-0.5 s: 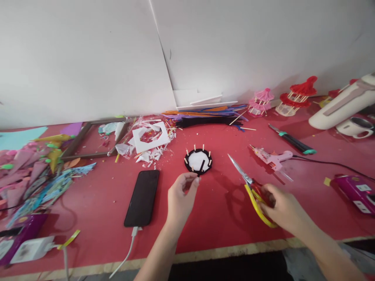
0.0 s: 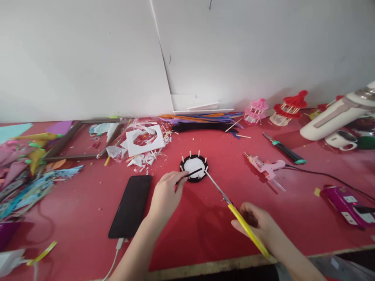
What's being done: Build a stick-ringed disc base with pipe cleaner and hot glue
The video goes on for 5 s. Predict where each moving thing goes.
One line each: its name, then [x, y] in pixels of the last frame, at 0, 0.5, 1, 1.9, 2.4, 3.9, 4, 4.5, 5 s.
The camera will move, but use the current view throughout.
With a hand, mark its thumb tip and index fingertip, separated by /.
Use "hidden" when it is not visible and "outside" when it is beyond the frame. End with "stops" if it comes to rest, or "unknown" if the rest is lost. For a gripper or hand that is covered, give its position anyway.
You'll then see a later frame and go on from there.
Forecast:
scissors with yellow and red handles: [233, 209] [251, 213] [241, 229] [235, 225] [233, 222] [231, 220] [228, 221] [233, 228] [232, 232]
short black pipe cleaner: [193, 173] [204, 177] [204, 183] [204, 183] [204, 183] [202, 186] [199, 187] [200, 195] [200, 196]
left hand: [185, 178]/[190, 175] [195, 184]/[199, 181] [197, 189]/[200, 184] [197, 188]/[199, 180] [197, 189]/[199, 180] [193, 191]/[192, 189] [193, 195]/[191, 189] [196, 202]/[196, 200] [195, 201]/[198, 203]
right hand: [231, 221]/[247, 224] [250, 224]/[253, 240] [243, 239]/[243, 255] [235, 233]/[240, 249] [231, 232]/[238, 242] [221, 227]/[235, 240] [220, 228]/[235, 240] [224, 242]/[244, 248] [228, 246]/[246, 250]

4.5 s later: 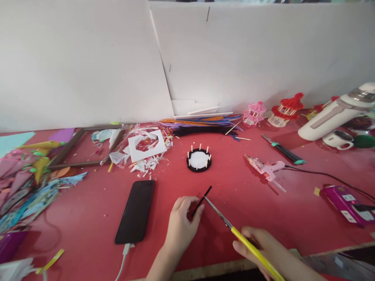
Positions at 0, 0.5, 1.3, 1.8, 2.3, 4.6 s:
short black pipe cleaner: [202, 199] [203, 200] [205, 200] [202, 206] [201, 203] [196, 193]
left hand: [199, 206]/[198, 204] [198, 206]/[201, 207] [198, 206]/[202, 207] [188, 208]/[192, 206] [192, 213]/[192, 219] [195, 193]/[194, 204]

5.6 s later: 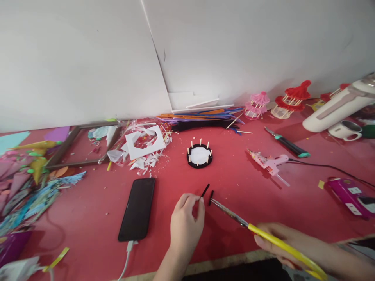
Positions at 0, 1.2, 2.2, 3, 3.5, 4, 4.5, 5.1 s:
scissors with yellow and red handles: [254, 229] [248, 226] [247, 229] [248, 230] [250, 225] [250, 226] [247, 230] [244, 232]
short black pipe cleaner: [204, 192] [208, 201] stops
left hand: [201, 199]/[202, 204] [203, 208]/[203, 209] stops
right hand: [252, 235]/[268, 247] [240, 232]/[259, 245] [238, 231]/[261, 258] [241, 232]/[263, 261] [244, 225]/[261, 251] [245, 224]/[262, 255] [239, 229]/[259, 258] [238, 242]/[255, 253]

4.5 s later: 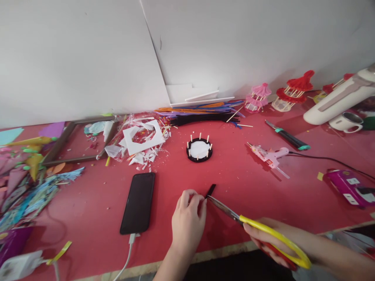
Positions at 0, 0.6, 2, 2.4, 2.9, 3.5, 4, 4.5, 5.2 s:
scissors with yellow and red handles: [246, 221] [243, 223] [255, 193] [244, 177] [238, 171] stops
short black pipe cleaner: [208, 193] [208, 193] [222, 180] [213, 181] [199, 183] [194, 182] [196, 182] [203, 173] [203, 173]
long black pipe cleaner: hidden hidden hidden hidden hidden hidden [243, 35] [242, 144] [240, 141]
left hand: [201, 200]/[202, 202] [200, 200]/[202, 202] [213, 180]/[216, 176] [213, 178]/[218, 176] [194, 188]/[198, 182] [193, 195]/[198, 188] [197, 187]/[197, 178] [198, 180]/[198, 183] [202, 175]/[201, 173]
right hand: [239, 221]/[257, 246] [237, 232]/[254, 242] [248, 198]/[262, 208] [248, 188]/[249, 182] [229, 137]/[227, 139] [216, 111]/[217, 105] [248, 114]/[242, 116] [274, 174]/[268, 175] [265, 178]/[259, 179]

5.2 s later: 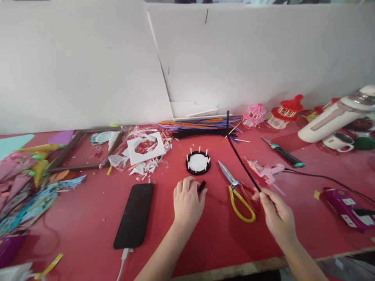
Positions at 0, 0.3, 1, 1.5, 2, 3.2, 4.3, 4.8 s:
scissors with yellow and red handles: [236, 187] [236, 187] [236, 187] [236, 187] [234, 187] [253, 219] [243, 219] [243, 217]
short black pipe cleaner: [202, 187] [206, 191] [213, 189] stops
long black pipe cleaner: [238, 156] [220, 174] [186, 214] [181, 209] [185, 214] [197, 214] stops
left hand: [201, 188]/[200, 186] [204, 191]/[205, 189] [190, 212]/[195, 214] [179, 210]/[181, 212] [185, 213]/[187, 215] [195, 215]/[196, 219] stops
right hand: [262, 194]/[257, 195] [256, 201]/[249, 197] [221, 198]/[212, 194] [207, 188]/[203, 192] [228, 193]/[226, 191] [250, 222]/[266, 234] [239, 225]/[254, 232] [235, 221]/[258, 233]

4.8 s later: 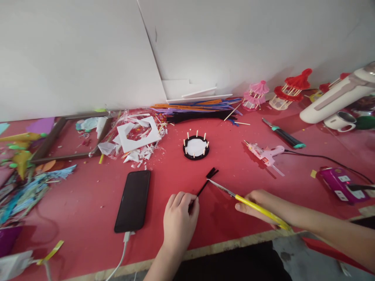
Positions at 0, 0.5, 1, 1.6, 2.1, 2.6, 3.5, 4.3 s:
scissors with yellow and red handles: [241, 199] [245, 203] [247, 205] [247, 195] [249, 198] [245, 197] [243, 198] [244, 203]
right hand: [233, 202]/[254, 211] [239, 205]/[260, 216] [242, 209]/[260, 219] [241, 195]/[261, 214] [244, 196]/[260, 217] [240, 196]/[257, 215] [236, 207]/[258, 208] [240, 210]/[260, 213]

